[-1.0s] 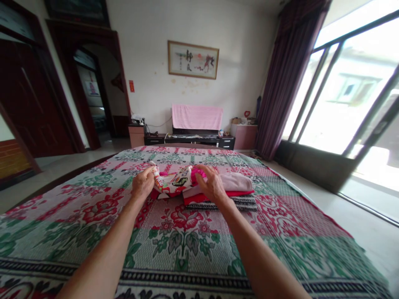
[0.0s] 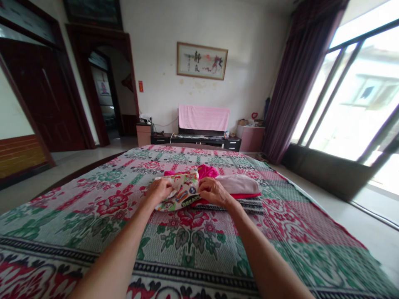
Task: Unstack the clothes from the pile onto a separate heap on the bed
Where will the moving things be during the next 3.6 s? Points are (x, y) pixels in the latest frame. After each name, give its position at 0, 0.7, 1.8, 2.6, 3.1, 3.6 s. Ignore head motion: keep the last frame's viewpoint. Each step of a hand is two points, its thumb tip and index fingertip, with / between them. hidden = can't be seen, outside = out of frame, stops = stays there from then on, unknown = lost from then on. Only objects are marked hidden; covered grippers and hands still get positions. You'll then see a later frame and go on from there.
white patterned garment: (180, 192) (159, 139) (126, 129) (105, 149) (86, 167) (86, 167)
magenta printed top: (206, 173) (206, 173) (206, 173) (206, 173) (186, 178) (170, 150)
left hand: (175, 187)/(171, 190) (140, 112)/(137, 114) (100, 84)/(104, 76) unknown
right hand: (202, 192)/(199, 195) (216, 176)/(210, 173) (200, 189)/(195, 187) (199, 189)/(195, 188) (197, 182)/(193, 183) (197, 174)/(195, 166)

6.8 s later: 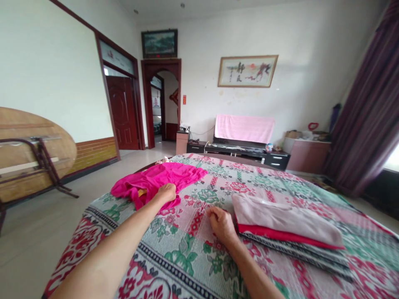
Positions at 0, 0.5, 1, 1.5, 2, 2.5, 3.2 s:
magenta printed top: (156, 183) (149, 182) (148, 183) stops
pale pink sweater: (284, 219) (284, 219) (284, 219) (284, 219) (278, 219) (274, 196) (258, 201)
left hand: (179, 195)/(176, 191) (149, 166)/(146, 168) unknown
right hand: (214, 215)/(208, 217) (214, 214)/(208, 217) (214, 215)/(208, 218) (268, 199)/(264, 193) (297, 214)/(299, 211) (288, 189)/(283, 186) (265, 193)/(259, 191)

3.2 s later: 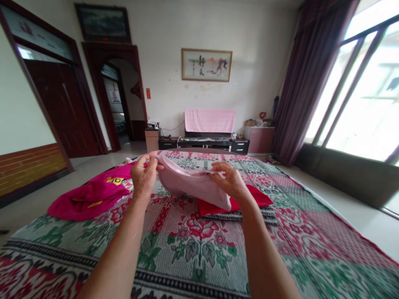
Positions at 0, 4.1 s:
pale pink sweater: (190, 184) (93, 189)
red garment: (236, 202) (218, 191)
right hand: (215, 175)/(211, 174) (197, 191)/(192, 192)

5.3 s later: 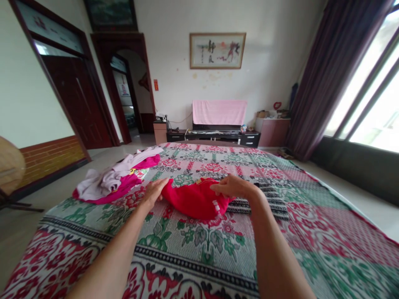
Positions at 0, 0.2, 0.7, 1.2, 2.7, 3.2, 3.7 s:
red garment: (196, 199) (196, 201) (195, 195) (198, 191) (177, 174) (139, 159) (137, 159)
left hand: (168, 181)/(168, 184) (174, 193)/(172, 187) (166, 179)/(166, 180) (170, 170)/(171, 166) (159, 150)/(158, 152) (107, 164)/(106, 168) unknown
right hand: (215, 188)/(221, 196) (213, 186)/(211, 190) (209, 177)/(207, 182) (203, 164)/(198, 169) (216, 182)/(213, 181) (216, 182)/(213, 182) (219, 185)/(221, 183)

